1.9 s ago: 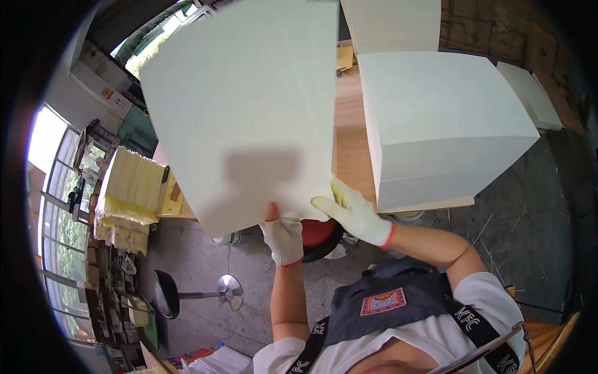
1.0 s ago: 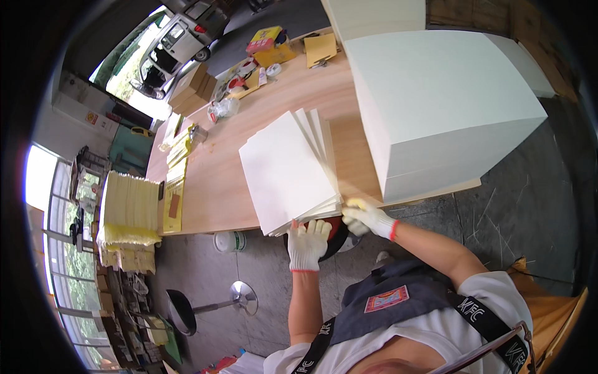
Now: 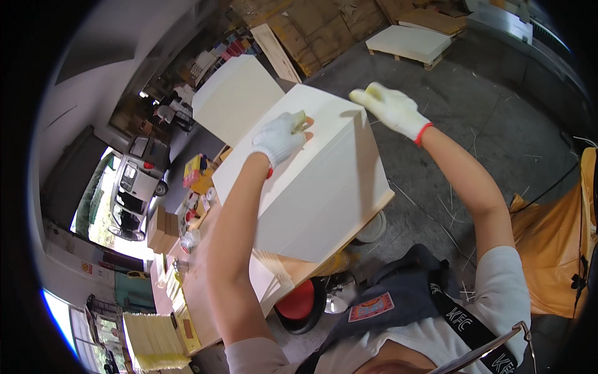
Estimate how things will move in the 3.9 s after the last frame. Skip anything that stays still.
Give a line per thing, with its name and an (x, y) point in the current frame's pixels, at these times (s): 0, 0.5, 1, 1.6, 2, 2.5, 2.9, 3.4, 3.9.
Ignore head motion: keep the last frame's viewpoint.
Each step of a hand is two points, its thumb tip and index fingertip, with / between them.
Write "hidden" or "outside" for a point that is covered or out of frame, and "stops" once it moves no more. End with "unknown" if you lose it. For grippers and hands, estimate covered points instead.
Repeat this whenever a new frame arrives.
left hand: (308, 135)/(308, 124) (313, 134)/(316, 117) (324, 133)/(318, 113) (325, 131)/(322, 118) (318, 125)/(318, 111) (327, 132)/(324, 119) (325, 134)/(324, 120) (322, 137)/(327, 108) (322, 126)/(323, 103)
right hand: (355, 100)/(369, 105) (318, 97)/(336, 98) (332, 85)/(339, 100) (334, 87)/(337, 98) (334, 88)/(339, 98) (334, 89)/(338, 97) (333, 90)/(340, 98) (348, 87)/(360, 92) (338, 110)/(350, 102)

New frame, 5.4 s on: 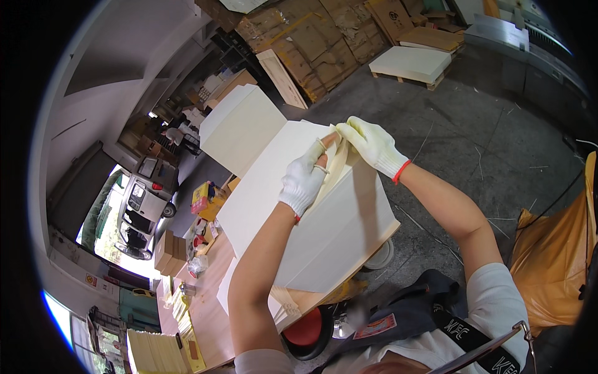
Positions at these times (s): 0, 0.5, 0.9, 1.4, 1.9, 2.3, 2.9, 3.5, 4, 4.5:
left hand: (324, 158)/(332, 145) (333, 165)/(335, 148) (331, 164)/(336, 152) (337, 169)/(335, 152) (334, 170)/(342, 143) (332, 158)/(329, 141) (337, 166)/(332, 151) (338, 166)/(334, 151) (340, 166)/(338, 154) (328, 161)/(337, 152)
right hand: (340, 127)/(347, 136) (341, 128)/(347, 135) (347, 144)/(355, 139) (344, 130)/(351, 137) (355, 135)/(369, 138) (345, 152)/(353, 141) (340, 131)/(347, 138) (342, 132)/(347, 136) (344, 133)/(349, 137) (355, 155)/(370, 153)

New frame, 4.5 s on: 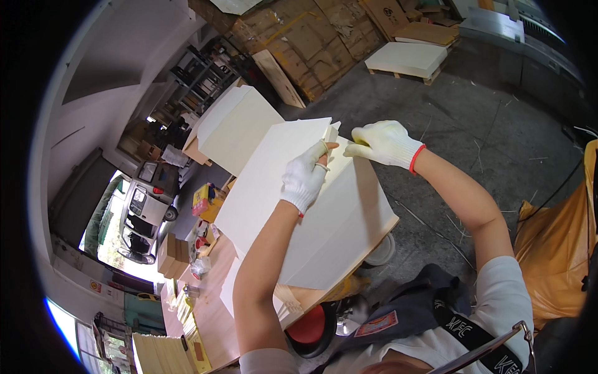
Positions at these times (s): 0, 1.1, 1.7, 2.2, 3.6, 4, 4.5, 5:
bunch of white paper sheets: (272, 181) (273, 182) (270, 195) (292, 235) (247, 301) (232, 293) stops
left hand: (324, 157)/(333, 148) (328, 167)/(327, 136) (305, 256)/(312, 244) (284, 281)/(294, 271) (270, 331)/(270, 326) (260, 301)/(256, 295) (316, 163)/(316, 153) (322, 165)/(322, 149)
right hand: (351, 150)/(366, 148) (358, 124)/(365, 132) (308, 181)/(310, 184) (368, 178)/(365, 188) (289, 307)/(292, 310) (351, 261)/(352, 263) (347, 151)/(369, 146) (327, 126)/(343, 139)

